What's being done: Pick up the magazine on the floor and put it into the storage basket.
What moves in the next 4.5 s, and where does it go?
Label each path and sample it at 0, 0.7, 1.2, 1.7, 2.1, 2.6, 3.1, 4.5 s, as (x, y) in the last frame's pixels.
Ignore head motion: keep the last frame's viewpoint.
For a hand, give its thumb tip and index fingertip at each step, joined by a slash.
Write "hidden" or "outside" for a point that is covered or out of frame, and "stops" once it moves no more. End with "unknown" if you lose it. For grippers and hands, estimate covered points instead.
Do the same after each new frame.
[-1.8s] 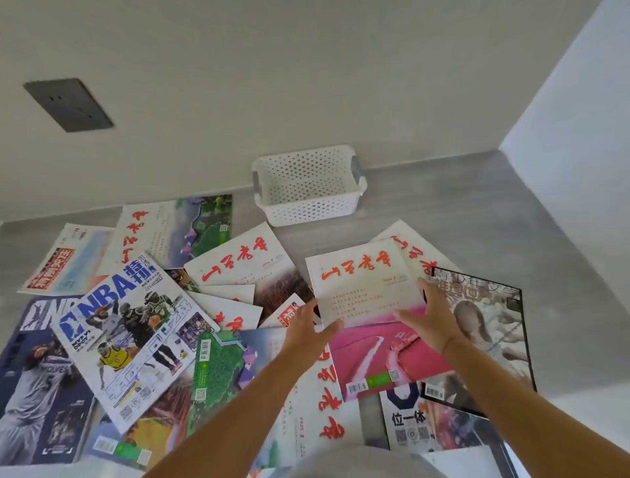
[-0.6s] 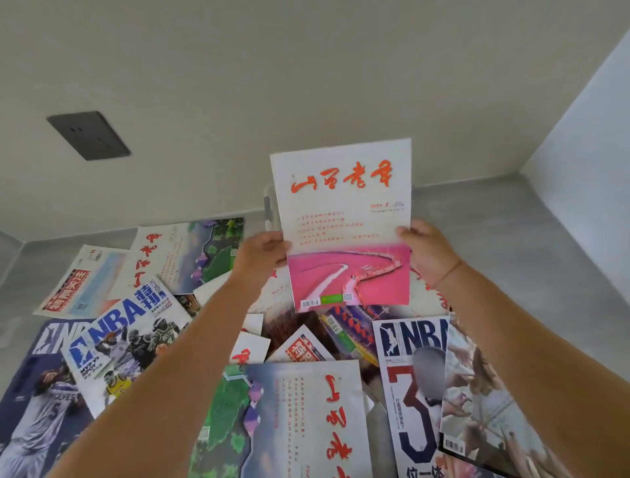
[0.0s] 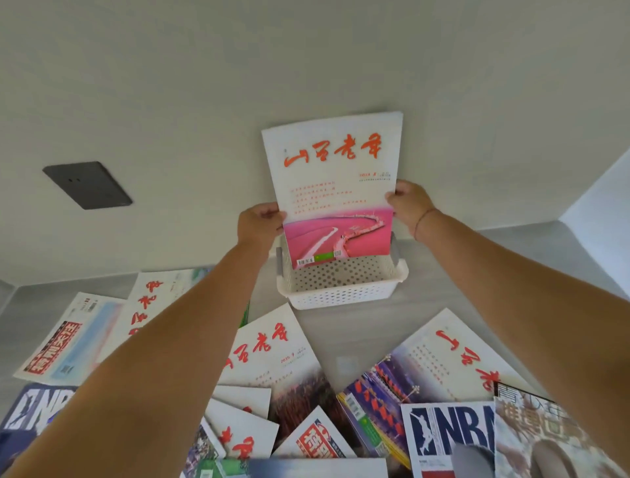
white and pink magazine: (336, 195) (335, 204) (337, 205) (337, 213) (337, 213) (337, 213) (337, 213) hidden
white magazine with green landscape cover: (295, 469) (295, 469) (295, 469) (295, 469) outside outside (304, 384) (340, 210)
left hand: (284, 215)/(283, 207) (285, 218)/(285, 216) (268, 232)/(273, 232) (184, 405)/(185, 396) outside/(259, 441) outside/(279, 461) (247, 395)/(253, 380) (294, 225)/(289, 220)
right hand: (388, 195)/(375, 192) (384, 198)/(379, 202) (381, 207)/(392, 197) (304, 383)/(308, 366) (303, 456)/(308, 418) (355, 463)/(359, 424) (381, 429)/(369, 413) (394, 219)/(389, 215)

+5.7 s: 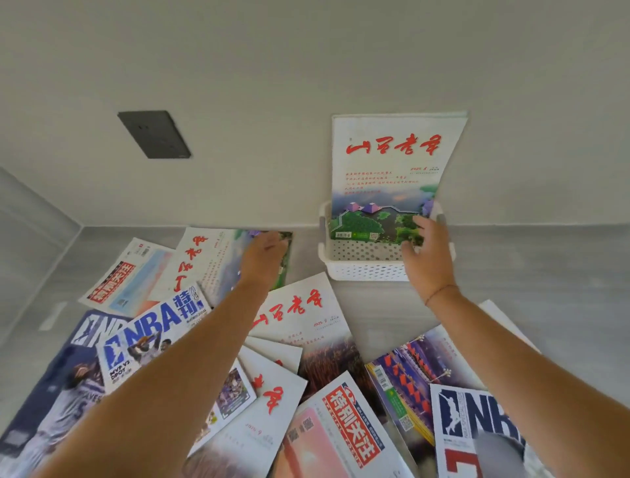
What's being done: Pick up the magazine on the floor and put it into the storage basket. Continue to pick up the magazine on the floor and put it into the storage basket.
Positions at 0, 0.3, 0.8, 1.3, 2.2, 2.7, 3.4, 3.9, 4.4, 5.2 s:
white NBA magazine: (162, 355) (162, 355) (145, 402) (137, 383) (330, 185) (391, 172) (390, 185) (387, 183) (389, 182) (387, 190)
left hand: (283, 243)/(284, 241) (196, 355)/(189, 343) (118, 414)/(119, 412) (109, 395)/(115, 377) (271, 208)/(274, 199) (334, 193)/(334, 186) (336, 192)/(337, 188) (335, 194)/(334, 191) (336, 195)/(335, 192) (211, 356)/(207, 349)
right hand: (405, 241)/(411, 217) (302, 345)/(303, 324) (220, 373)/(224, 356) (219, 369)/(227, 349) (394, 208)/(397, 198) (441, 194)/(443, 187) (436, 194)/(437, 185) (434, 184)/(437, 186) (433, 182)/(439, 183) (311, 345)/(323, 332)

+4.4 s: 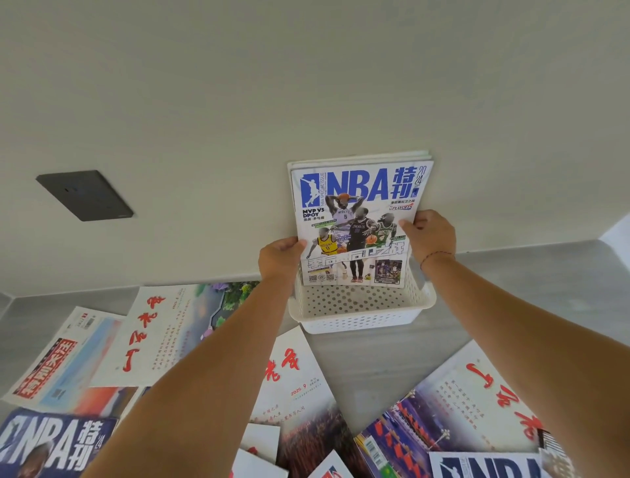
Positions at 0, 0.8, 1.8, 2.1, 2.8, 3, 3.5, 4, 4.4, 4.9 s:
white magazine with autumn forest cover: (256, 467) (256, 467) outside (286, 437) (367, 230) (368, 192) (354, 234) (355, 230) (358, 229) (369, 221)
left hand: (303, 240)/(302, 237) (167, 456)/(163, 445) outside (197, 477)/(201, 467) (304, 262)/(302, 262) (311, 217)/(309, 215) (310, 243)/(307, 244) (307, 234)/(302, 233) (287, 252)/(280, 252) (185, 443)/(182, 427)
right hand: (403, 219)/(409, 218) (288, 426)/(302, 405) outside (308, 422)/(302, 405) (432, 276)/(426, 261) (432, 217)/(428, 205) (404, 243)/(402, 238) (399, 237)/(399, 232) (399, 243)/(418, 225) (303, 420)/(308, 401)

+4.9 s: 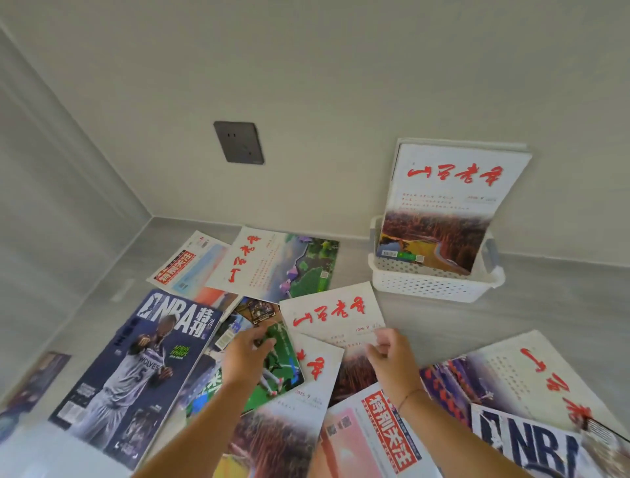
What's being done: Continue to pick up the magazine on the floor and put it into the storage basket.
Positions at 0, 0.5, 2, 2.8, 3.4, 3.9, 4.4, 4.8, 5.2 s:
dark blue NBA magazine: (138, 373) (153, 361) (192, 356) (341, 250) (445, 199) (428, 220) (429, 220) (436, 216) (436, 216)
left hand: (273, 338)/(270, 328) (164, 376)/(149, 369) (104, 365)/(103, 359) (270, 265)/(274, 257) (395, 206)/(396, 201) (388, 217)/(376, 210) (386, 218)/(386, 213) (357, 238)/(350, 233) (248, 367)/(238, 352)
right hand: (368, 343)/(373, 332) (234, 372)/(247, 352) (207, 362)/(200, 349) (377, 266)/(373, 253) (510, 205)/(506, 198) (493, 215)/(495, 209) (487, 212)/(485, 209) (486, 242)/(498, 231) (361, 369)/(363, 358)

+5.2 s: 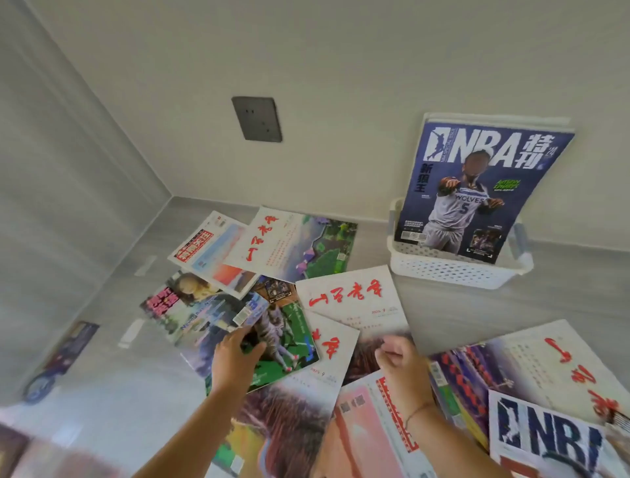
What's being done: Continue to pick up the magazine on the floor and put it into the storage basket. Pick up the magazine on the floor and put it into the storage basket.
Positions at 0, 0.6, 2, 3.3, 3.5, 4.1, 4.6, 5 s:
small magazine with woman and pink title: (202, 315) (214, 314) (215, 313) (454, 199) stops
green and brown NBA magazine: (276, 335) (276, 335) (276, 335) (276, 335) (276, 335) (276, 335) (259, 331) (253, 330)
left hand: (264, 343)/(255, 329) (199, 344)/(184, 348) (165, 345)/(169, 340) (409, 196)/(407, 193) (410, 192)/(406, 188) (355, 231)/(350, 228) (233, 332)/(222, 328) (215, 338)/(201, 344)
right hand: (376, 351)/(378, 339) (256, 315)/(268, 290) (255, 314)/(249, 305) (502, 221)/(496, 223) (505, 217)/(497, 216) (478, 234)/(478, 226) (315, 318)/(321, 306) (290, 334)/(295, 328)

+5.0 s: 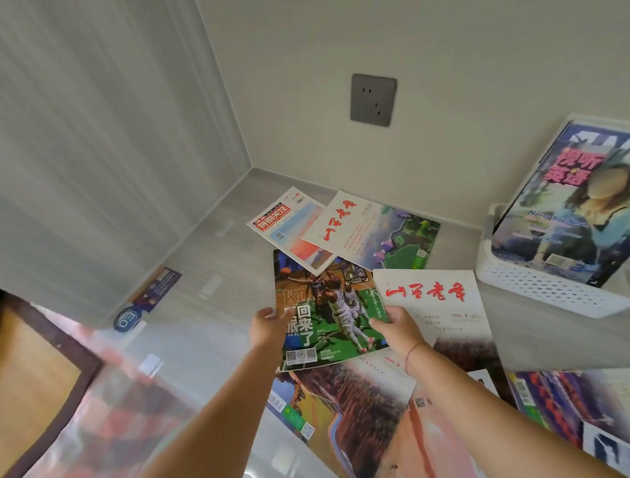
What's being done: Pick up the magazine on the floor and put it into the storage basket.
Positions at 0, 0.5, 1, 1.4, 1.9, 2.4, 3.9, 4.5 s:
green and brown NBA magazine: (330, 307) (322, 307) (285, 370) (367, 299) (629, 182) outside (606, 209) (606, 209)
left hand: (294, 307)/(276, 310) (288, 310)/(286, 304) (254, 374)/(255, 359) (310, 302)/(315, 299) (489, 201)/(495, 196) (548, 185)/(548, 177) (327, 311)/(318, 304) (338, 329)/(324, 323)
right hand: (369, 319)/(371, 314) (370, 336)/(370, 328) (341, 352)/(337, 339) (409, 302)/(404, 289) outside outside (435, 340)/(447, 329) (400, 372)/(404, 358)

